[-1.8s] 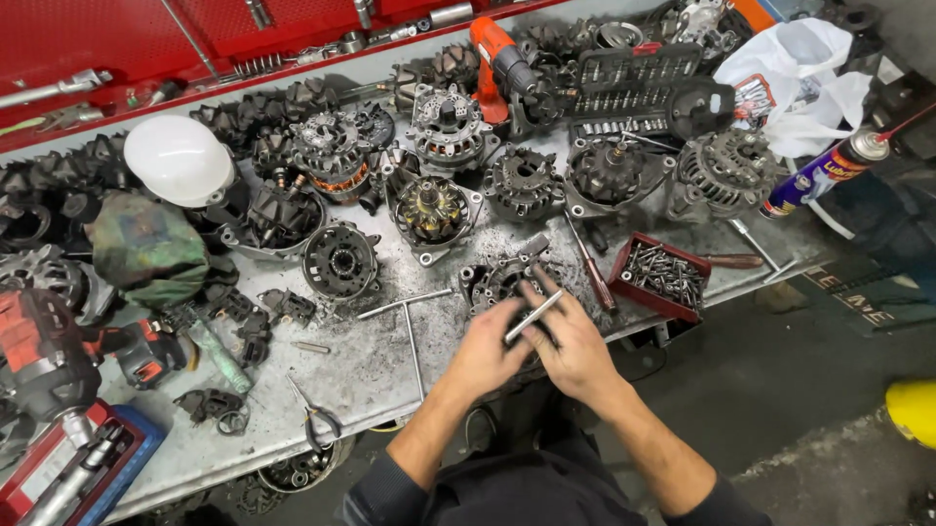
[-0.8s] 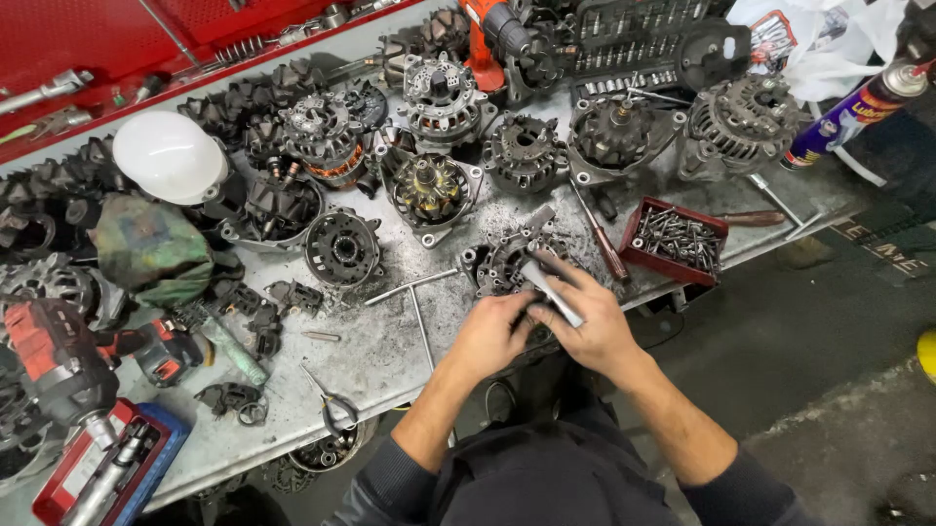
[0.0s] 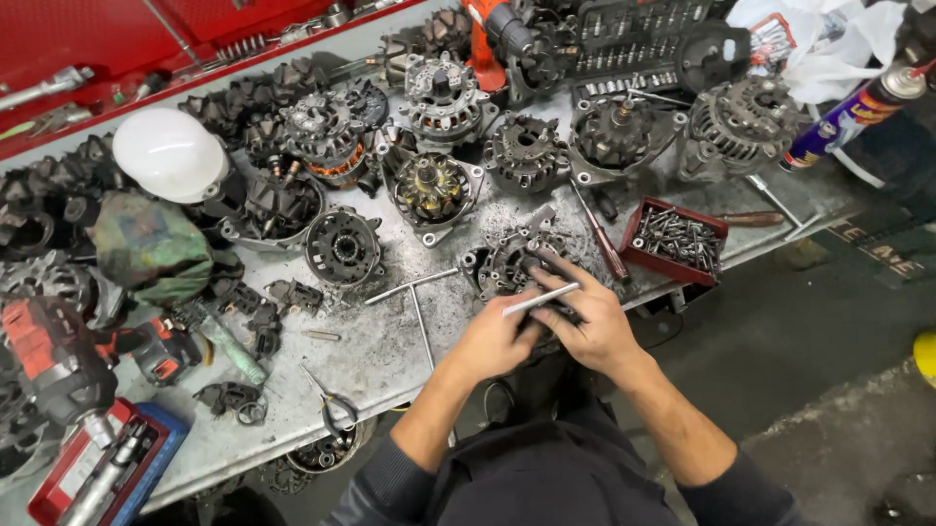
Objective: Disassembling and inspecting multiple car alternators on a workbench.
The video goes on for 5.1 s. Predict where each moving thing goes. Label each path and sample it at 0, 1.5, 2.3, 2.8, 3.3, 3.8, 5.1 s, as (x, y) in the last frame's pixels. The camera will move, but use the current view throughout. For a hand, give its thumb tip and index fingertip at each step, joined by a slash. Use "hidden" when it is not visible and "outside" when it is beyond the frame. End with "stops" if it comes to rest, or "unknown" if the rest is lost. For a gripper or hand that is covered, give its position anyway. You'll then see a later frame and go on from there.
short steel T-handle socket wrench: (540, 301) (637, 288) (800, 265) (780, 212) (637, 176) (641, 213) (632, 293)
alternator with perforated rectifier plate: (518, 269) (526, 277) (548, 253) (549, 250) (540, 258) (550, 265) (538, 257)
left hand: (534, 333)/(542, 308) (538, 337)/(528, 321) (698, 216)/(674, 221) (608, 270)/(536, 229) (588, 318)/(516, 243) (545, 328)/(533, 255) (560, 310)/(546, 272)
right hand: (537, 307)/(532, 273) (642, 258)/(583, 250) (777, 245)/(753, 258) (774, 227)/(735, 192) (655, 162)/(614, 155) (651, 200)/(613, 202) (607, 282)/(581, 281)

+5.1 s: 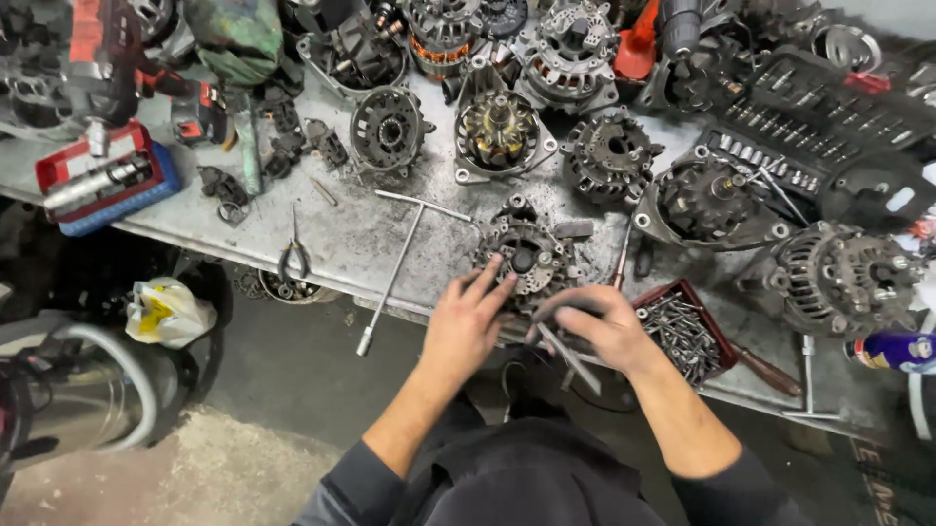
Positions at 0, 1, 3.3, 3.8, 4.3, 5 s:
short steel T-handle socket wrench: (562, 351) (570, 402) (535, 455) (607, 444) (884, 399) (826, 249)
alternator with perforated rectifier plate: (524, 260) (634, 300) (634, 300) (634, 300) (634, 300) (571, 255)
left hand: (504, 318)/(515, 277) (390, 498)/(387, 499) outside unknown
right hand: (547, 325)/(529, 307) (580, 394)/(567, 397) (532, 454)/(534, 449) unknown

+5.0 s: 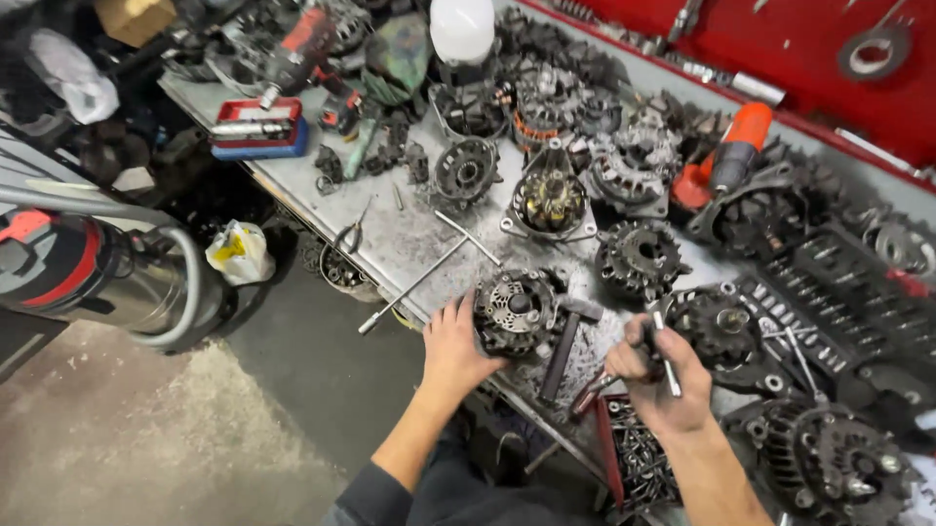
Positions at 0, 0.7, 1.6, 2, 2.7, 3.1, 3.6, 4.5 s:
short steel T-handle socket wrench: (657, 358) (589, 322) (555, 312) (558, 327) (575, 318) (571, 325) (552, 302) (569, 311)
left hand: (504, 368)/(472, 291) (541, 357)/(503, 284) (532, 362)/(508, 292) (530, 360)/(508, 292) (530, 361)/(510, 292) (528, 362)/(513, 293) (533, 354)/(508, 292) (534, 338)/(507, 290)
right hand: (666, 338)/(636, 344) (579, 323)/(572, 317) (569, 334)/(558, 320) (541, 337)/(535, 312) (565, 332)/(561, 331) (595, 320)/(574, 323) (538, 311)/(534, 297) (523, 322)/(555, 296)

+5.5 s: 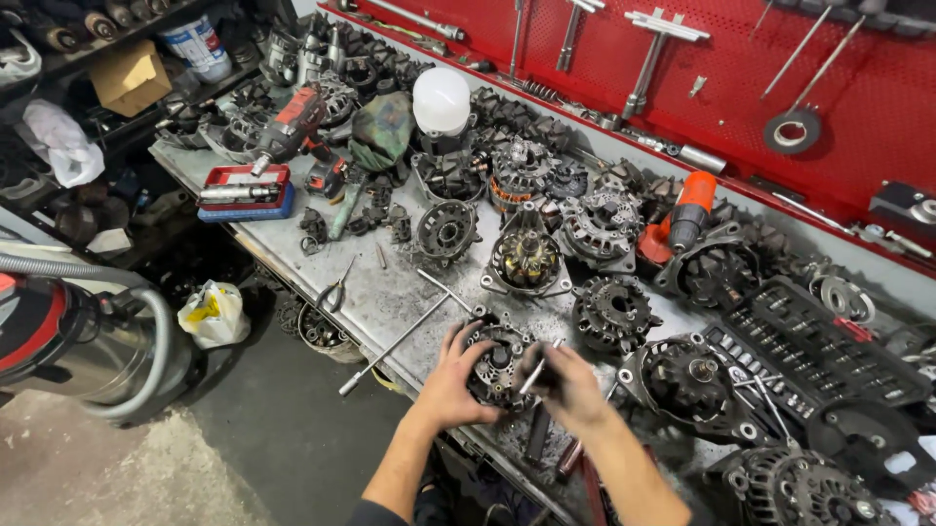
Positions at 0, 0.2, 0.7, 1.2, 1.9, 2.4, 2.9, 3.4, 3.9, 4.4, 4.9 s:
short steel T-handle socket wrench: (537, 370) (539, 371) (540, 371) (552, 375) (546, 391) (541, 404) (528, 369) (513, 402) (539, 394) (529, 387) (511, 378)
left hand: (496, 420)/(495, 346) (496, 416)/(492, 344) (488, 418)/(501, 345) (491, 418)/(501, 343) (493, 426)/(502, 348) (488, 417)/(506, 342) (485, 418)/(503, 343) (508, 417)/(517, 369) (518, 419)/(533, 404) (517, 416)/(530, 393) (493, 412)/(507, 388)
right hand: (548, 349)/(534, 364) (522, 364)/(520, 370) (536, 404)/(535, 392) (543, 381)/(533, 384) (522, 384)/(520, 371) (500, 425)/(523, 421) (522, 397)/(527, 342) (515, 403)/(503, 394) (520, 405)/(531, 344) (537, 361)/(518, 383) (517, 390)/(492, 383)

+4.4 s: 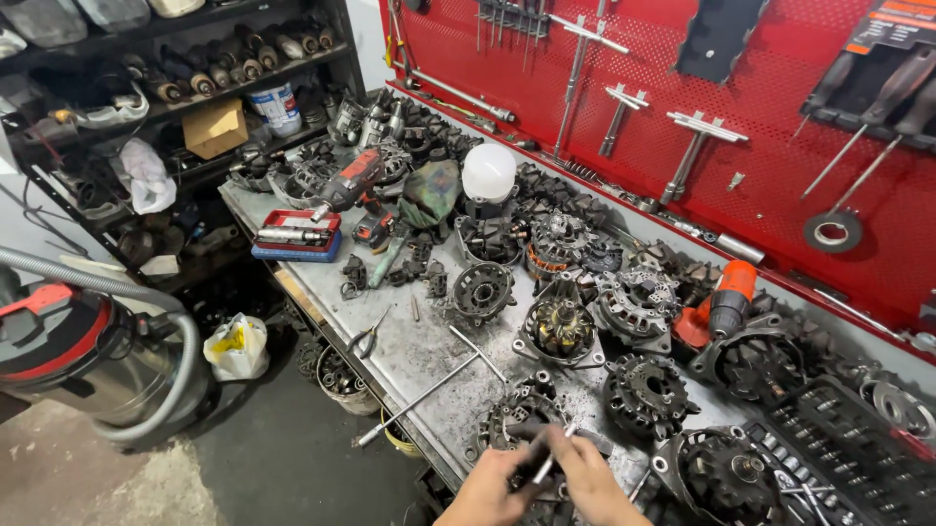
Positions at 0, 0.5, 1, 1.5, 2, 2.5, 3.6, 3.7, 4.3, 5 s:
short steel T-handle socket wrench: (547, 462) (530, 450) (526, 448) (525, 447) (617, 466) (609, 516) outside (676, 504) (632, 463) (562, 462)
alternator with perforated rectifier plate: (524, 424) (524, 424) (524, 424) (524, 424) (524, 424) (524, 424) (535, 437) (530, 441) (523, 452) (517, 452)
left hand: (534, 492)/(548, 468) (509, 485)/(524, 461) (522, 488)/(525, 458) (524, 512)/(512, 464) (511, 500)/(509, 487) (532, 501)/(535, 481) (561, 495)/(509, 403) (552, 504)/(507, 398) (509, 516)/(502, 400) (520, 519)/(501, 412)
right hand: (556, 435)/(535, 457) (536, 463)/(512, 452) (521, 470)/(519, 429) (503, 465)/(511, 442) (605, 473)/(588, 480) outside/(581, 501) outside (646, 524)/(645, 495) (626, 449)/(616, 459) (557, 466)/(542, 460)

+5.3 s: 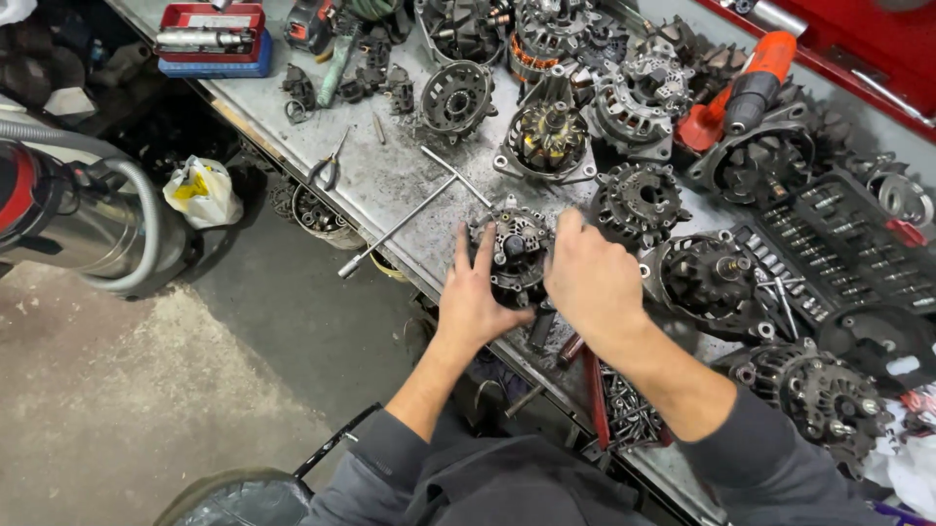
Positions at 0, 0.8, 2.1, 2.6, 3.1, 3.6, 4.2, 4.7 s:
short steel T-handle socket wrench: (553, 263) (510, 279) (492, 261) (501, 265) (503, 263) (503, 255) (583, 255) (633, 246)
left hand: (530, 318)/(492, 225) (503, 298)/(506, 284) (492, 296)/(500, 272) (493, 297)/(500, 281) (497, 285)/(493, 268) (509, 294)/(492, 263) (497, 304)/(487, 292) (491, 293)/(481, 282)
right hand: (564, 260)/(574, 235) (502, 295)/(502, 239) (496, 272)/(494, 231) (491, 281)/(491, 248) (487, 282)/(487, 240) (493, 275)/(502, 263) (584, 247)/(578, 242) (624, 240)/(618, 249)

